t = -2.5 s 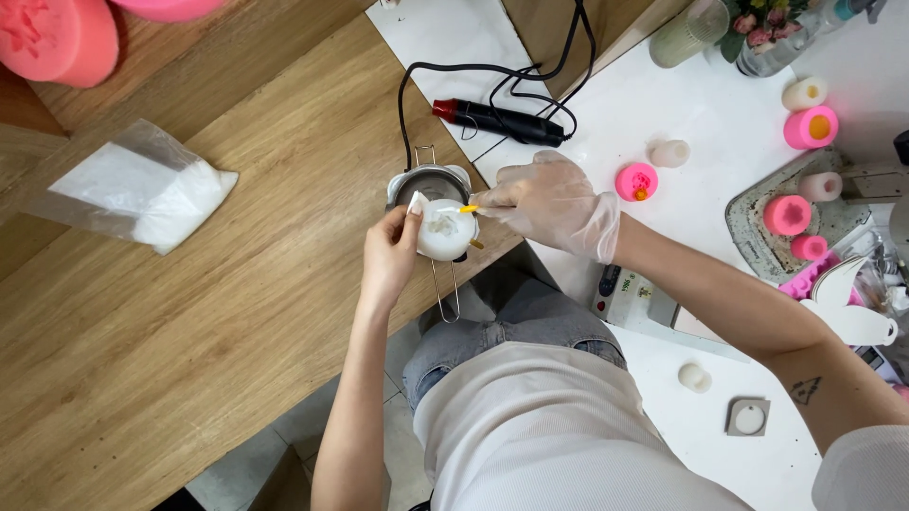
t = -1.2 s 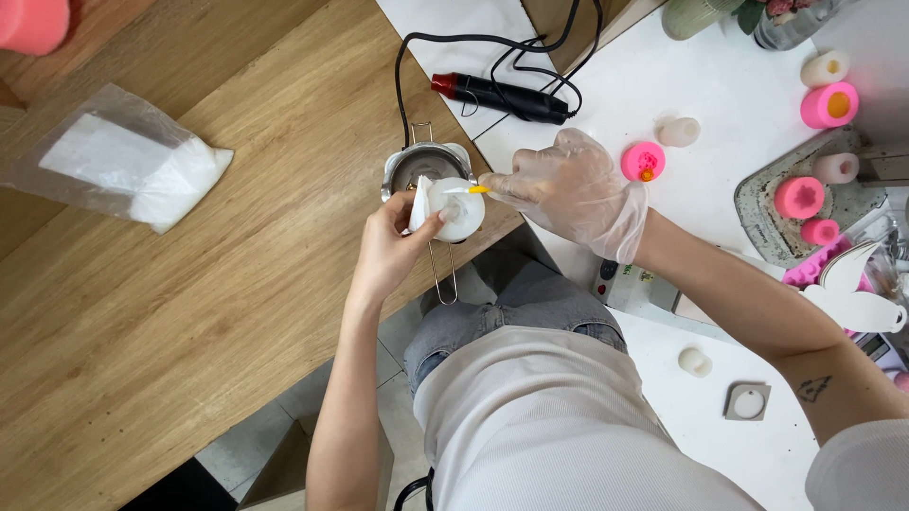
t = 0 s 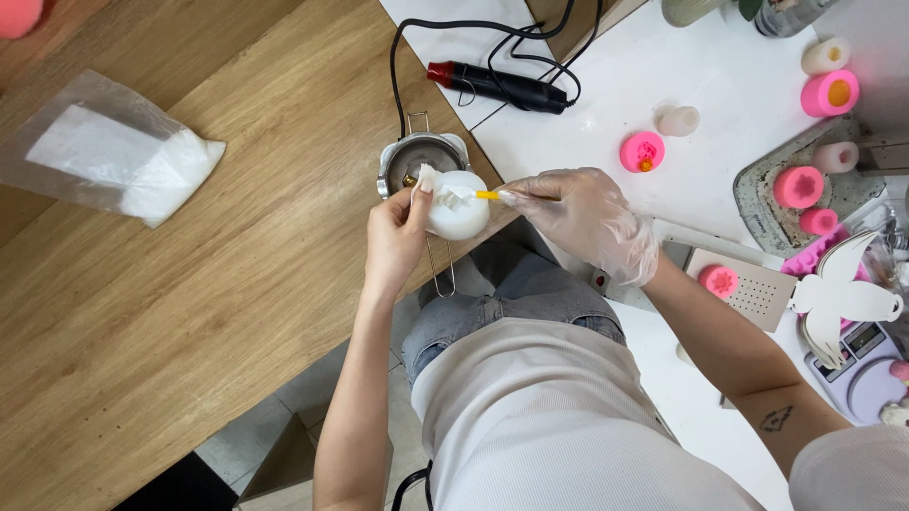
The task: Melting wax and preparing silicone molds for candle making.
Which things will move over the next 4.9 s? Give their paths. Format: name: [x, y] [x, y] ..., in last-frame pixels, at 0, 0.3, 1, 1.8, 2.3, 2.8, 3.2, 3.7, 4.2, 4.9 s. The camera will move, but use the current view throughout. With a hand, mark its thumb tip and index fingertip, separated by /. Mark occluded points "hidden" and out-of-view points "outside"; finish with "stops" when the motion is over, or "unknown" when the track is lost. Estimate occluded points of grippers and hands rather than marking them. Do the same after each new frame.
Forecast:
translucent white cup: [457, 204] [460, 205] [449, 192] [463, 195] [441, 192] [426, 200] [423, 212] [419, 212] [419, 205] [425, 205]
yellow-handled spatula: [487, 194] [490, 195] [499, 190] [481, 216] [513, 196] [481, 202] [478, 206] [478, 195] [473, 191] [467, 199]
folded white tissue: [426, 179] [429, 179] [412, 195] [433, 190] [407, 194] [393, 202] [392, 210] [390, 212] [390, 203] [397, 204]
left hand: [428, 185]/[438, 200] [431, 187]/[441, 199] [435, 192]/[417, 171] [441, 205]/[427, 209] [420, 200]/[397, 201] [408, 202]/[384, 188] [401, 207]/[397, 204] [401, 207]/[394, 206] [400, 198]/[394, 198] [407, 200]/[399, 195]
right hand: [511, 203]/[506, 192] [509, 204]/[512, 194] [517, 202]/[516, 192] [506, 239]/[490, 211] [528, 214]/[525, 196] [503, 221]/[490, 199] [497, 226]/[486, 204] [493, 214]/[484, 190] [485, 207]/[477, 191] [484, 212]/[474, 192]

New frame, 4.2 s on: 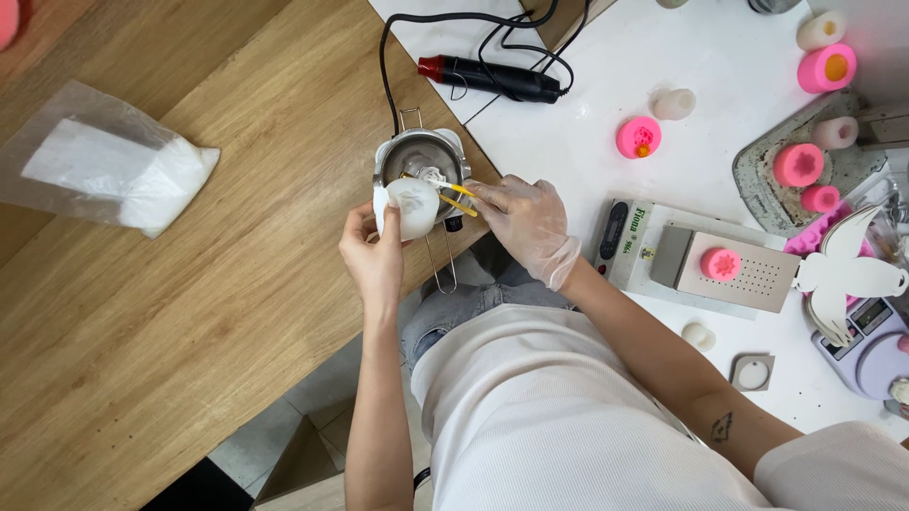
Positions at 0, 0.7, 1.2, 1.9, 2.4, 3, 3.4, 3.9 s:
translucent white cup: [411, 207] [416, 207] [402, 186] [420, 189] [430, 196] [433, 200] [430, 203] [425, 198]
yellow-handled spatula: [463, 190] [458, 198] [457, 208] [458, 203] [464, 210] [469, 212] [464, 215] [461, 213]
folded white tissue: [381, 207] [388, 207] [371, 193] [390, 196] [402, 197] [406, 199] [403, 201] [397, 200]
left hand: [391, 202]/[385, 202] [398, 203]/[389, 198] [384, 203]/[357, 188] [407, 203]/[370, 179] [418, 203]/[382, 177] [421, 204]/[384, 177] [416, 204]/[379, 182] [412, 205]/[377, 184]
right hand: [476, 205]/[468, 190] [475, 210]/[464, 191] [479, 221]/[467, 203] [475, 212]/[473, 202] [480, 215]/[474, 206] [488, 217]/[481, 209] [488, 219]/[478, 210] [480, 220]/[475, 211]

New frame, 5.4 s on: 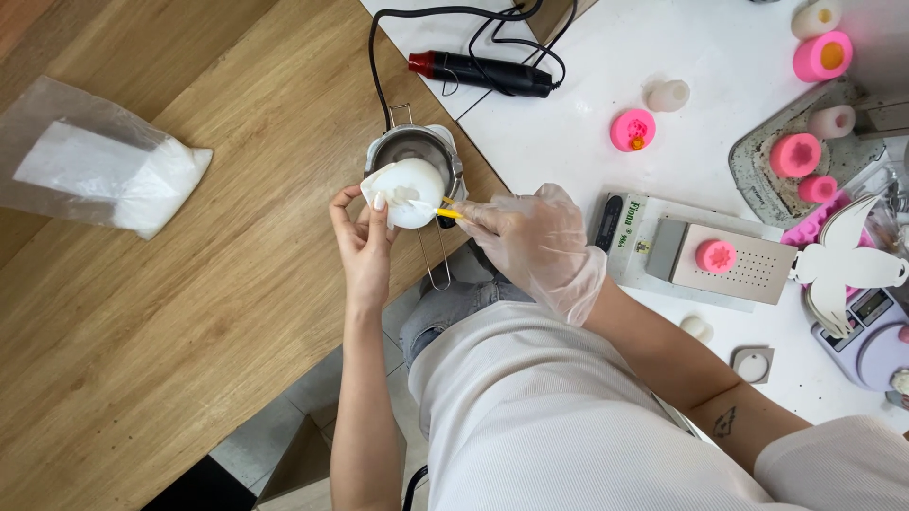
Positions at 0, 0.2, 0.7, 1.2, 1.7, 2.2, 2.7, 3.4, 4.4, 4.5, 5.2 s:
translucent white cup: [408, 192] [405, 192] [406, 172] [425, 184] [451, 186] [462, 202] [496, 209] [543, 168] [553, 161] stops
yellow-handled spatula: [447, 213] [444, 215] [472, 161] [470, 151] [483, 151] [498, 159] [529, 162] [620, 157] [583, 149] [585, 150] [576, 152]
folded white tissue: [374, 190] [367, 191] [380, 180] [387, 188] [406, 204] [412, 196] [459, 212] [538, 184] [534, 172] [537, 173] [538, 179]
left hand: [376, 201]/[362, 188] [373, 201]/[361, 189] [394, 189]/[353, 171] [399, 194]/[371, 184] [434, 216]/[374, 193] [418, 217]/[389, 203] [464, 226]/[448, 215] [554, 182]/[531, 186] [543, 178]/[537, 185] [544, 176]/[531, 181] [544, 182]/[540, 183]
right hand: [463, 224]/[460, 209] [460, 226]/[461, 212] [495, 181]/[493, 190] [463, 182]/[470, 162] [485, 181]/[484, 162] [499, 192]/[502, 181] [527, 190]/[541, 188] [642, 173]/[627, 181] [585, 178]/[576, 170] [585, 178]/[577, 168] [559, 177]/[574, 169]

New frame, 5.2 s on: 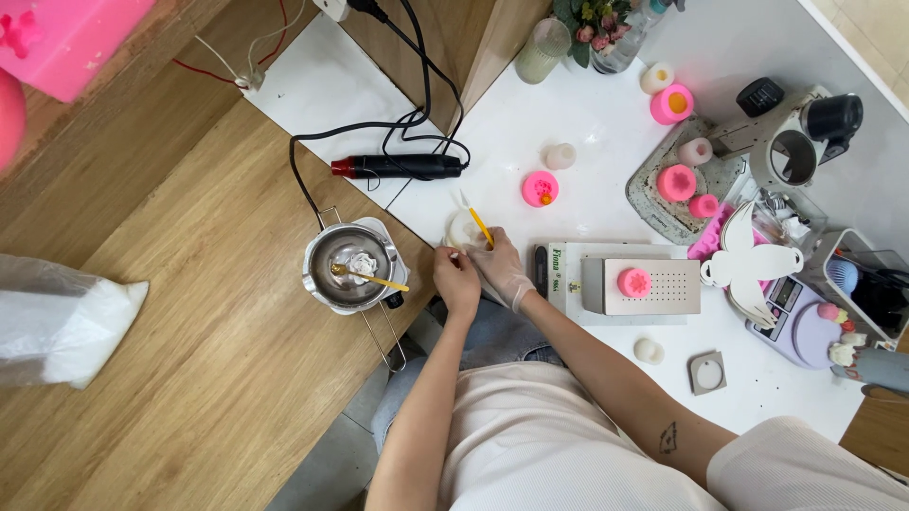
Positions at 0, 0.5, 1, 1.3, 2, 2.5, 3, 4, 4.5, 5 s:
translucent white cup: [467, 231] [466, 233] [465, 230] [445, 250] stops
yellow-handled spatula: [479, 223] [467, 229] [465, 228] [438, 234] [433, 262] stops
folded white tissue: [454, 251] [462, 315] [341, 365] [364, 350] [364, 353] [368, 352] [368, 352] [368, 351] [374, 348] [371, 341]
gold stirring spoon: [371, 278] [371, 278] [371, 278] [371, 278] [330, 269] [354, 273] [345, 271] [352, 277] [351, 280] [356, 266]
steel melting pot with wire handle: [349, 264] [349, 264] [349, 264] [349, 264] [334, 277] [338, 274] [342, 272] [343, 273] [355, 274] [356, 268]
left hand: [460, 253]/[457, 255] [452, 325]/[427, 321] [336, 370]/[326, 355] [357, 355]/[341, 339] [350, 350]/[356, 341] [358, 352]/[352, 344] [359, 352]/[367, 339] [359, 351]/[377, 347] [366, 346]/[385, 344] [364, 339]/[382, 341]
right hand: [472, 247]/[485, 236] [477, 246]/[482, 231] [471, 250]/[484, 223] [430, 264]/[439, 244] [329, 273]/[324, 267] [341, 282]/[344, 283] [338, 283]/[337, 280] [339, 291]/[335, 286] [341, 288]/[339, 277] [344, 283]/[344, 271]

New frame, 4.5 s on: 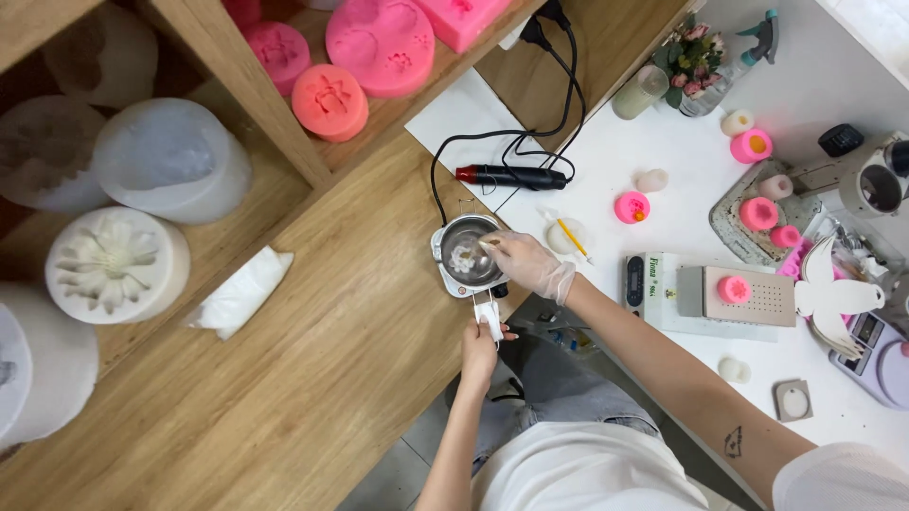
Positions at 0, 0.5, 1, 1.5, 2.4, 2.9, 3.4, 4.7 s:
folded white tissue: [487, 319] [484, 313] [481, 314] [480, 312] stops
gold stirring spoon: [480, 248] [483, 238] [488, 236] [489, 237] [495, 239] stops
steel melting pot with wire handle: [472, 251] [472, 247] [473, 246] [473, 244] [480, 243] [479, 242] [476, 233] [469, 238]
left hand: [482, 315]/[496, 317] [478, 310]/[493, 315] [476, 309]/[490, 311] [474, 308]/[487, 310] [478, 307]/[490, 306] [475, 305]/[486, 305] [478, 301]/[490, 303] [475, 297]/[490, 304]
right hand: [491, 243]/[484, 237] [490, 241]/[485, 234] [494, 242]/[490, 234] [495, 241]/[492, 234] [496, 241]/[494, 235] [497, 242]/[496, 235] [503, 244]/[503, 238] [523, 236]/[511, 238]

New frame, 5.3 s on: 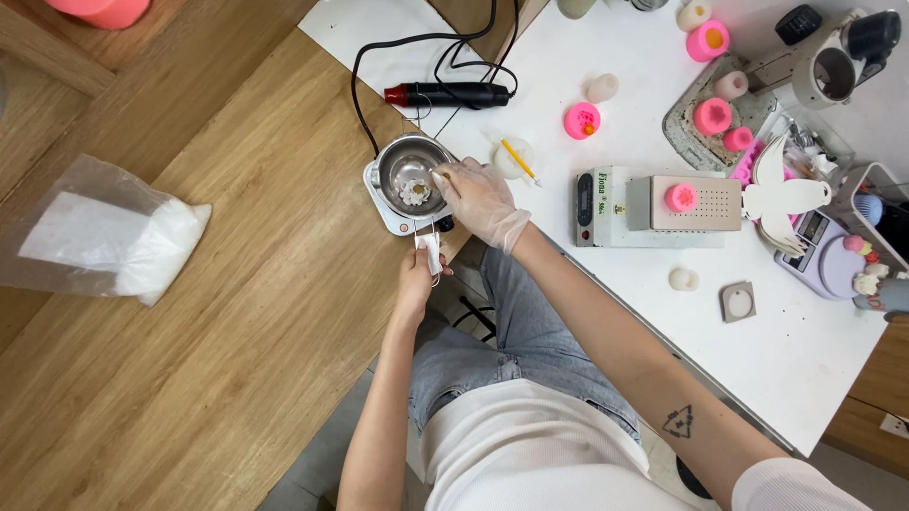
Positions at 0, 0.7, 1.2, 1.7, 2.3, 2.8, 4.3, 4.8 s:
gold stirring spoon: [435, 180] [429, 182] [424, 177] [445, 163] [442, 176] [454, 181] [435, 182] [428, 184]
right hand: [439, 181]/[438, 180] [438, 179]/[432, 179] [436, 179]/[432, 176] [454, 158]/[450, 165] [468, 158]/[453, 172] [467, 178]/[463, 183] [438, 179]/[437, 177] [431, 185]/[432, 171]

